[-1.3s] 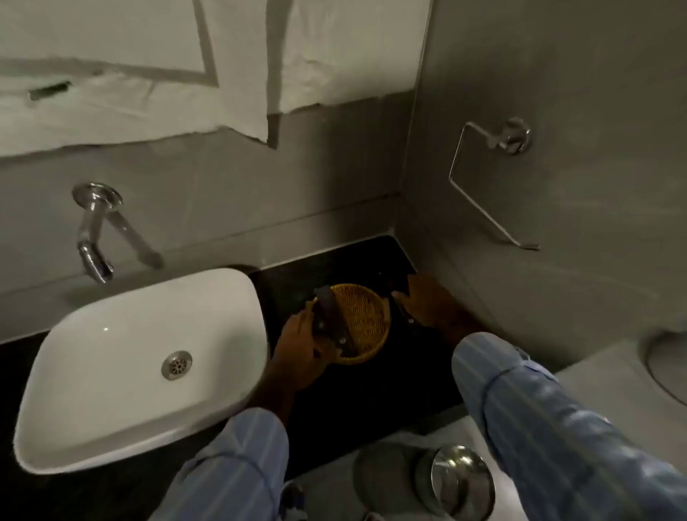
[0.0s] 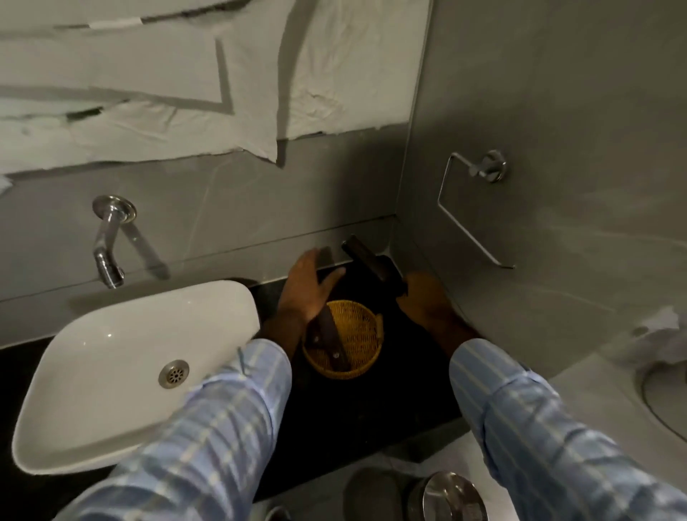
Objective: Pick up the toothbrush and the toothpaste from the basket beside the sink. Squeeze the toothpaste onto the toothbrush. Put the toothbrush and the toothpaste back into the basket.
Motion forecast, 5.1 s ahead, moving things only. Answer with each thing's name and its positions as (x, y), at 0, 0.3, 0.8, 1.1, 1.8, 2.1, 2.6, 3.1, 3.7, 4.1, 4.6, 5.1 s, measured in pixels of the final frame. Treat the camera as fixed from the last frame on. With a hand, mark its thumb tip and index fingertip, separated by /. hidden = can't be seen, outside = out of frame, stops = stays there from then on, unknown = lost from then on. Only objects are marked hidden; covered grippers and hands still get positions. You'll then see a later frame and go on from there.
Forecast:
long dark brown cardboard box: (374, 265) (374, 236) (384, 179) (384, 147) (400, 93) (384, 49) (397, 68) (406, 85) (478, 45) (421, 221) (426, 371) (484, 512)
white toothbrush: hidden hidden hidden hidden hidden (330, 164) (352, 193) (354, 185) (356, 177) (367, 234) (390, 375) (447, 466)
small red and blue toothpaste tube: hidden hidden hidden hidden hidden hidden (365, 165) (375, 187) (346, 211) (364, 259) (394, 387) (437, 485)
left hand: (342, 265)/(316, 248) (339, 213)/(337, 210) (326, 150)/(333, 147) (342, 113)/(336, 112) (317, 139)/(320, 122) (321, 141)/(335, 139) (351, 160)/(370, 169) (371, 185)/(381, 182) (342, 223)/(345, 231) (362, 270)/(363, 264) (394, 400)/(395, 395) (436, 491)/(434, 485)
right hand: (401, 288)/(405, 297) (410, 262)/(413, 258) (434, 209)/(428, 199) (411, 181)/(437, 153) (376, 91)/(372, 95) (365, 66)/(367, 68) (380, 83)/(379, 78) (394, 97)/(394, 99) (469, 57)/(461, 55) (420, 230)/(418, 234) (429, 381)/(426, 382) (491, 505)/(487, 515)

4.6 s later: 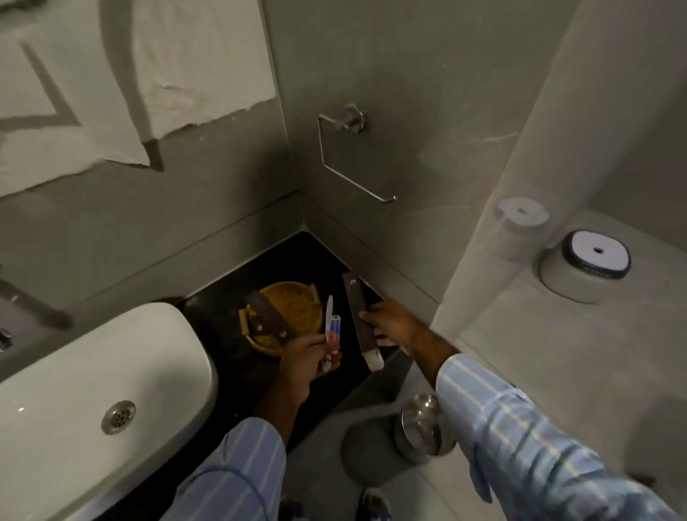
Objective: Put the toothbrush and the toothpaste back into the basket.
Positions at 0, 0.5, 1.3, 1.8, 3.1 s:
long dark brown cardboard box: (360, 314) (440, 406) (435, 419) (435, 419) hidden
white toothbrush: (328, 328) (400, 383) (415, 389) (389, 339) (299, 292)
small red and blue toothpaste tube: (335, 336) (397, 401) (406, 404) (381, 344) (287, 306)
left hand: (338, 347)/(338, 343) (396, 406)/(395, 402) (405, 406)/(402, 401) (374, 334)/(366, 328) (283, 291)/(283, 291)
right hand: (362, 320)/(362, 322) (441, 397)/(442, 407) (431, 373)/(427, 371) (379, 335)/(370, 329) (297, 282)/(299, 280)

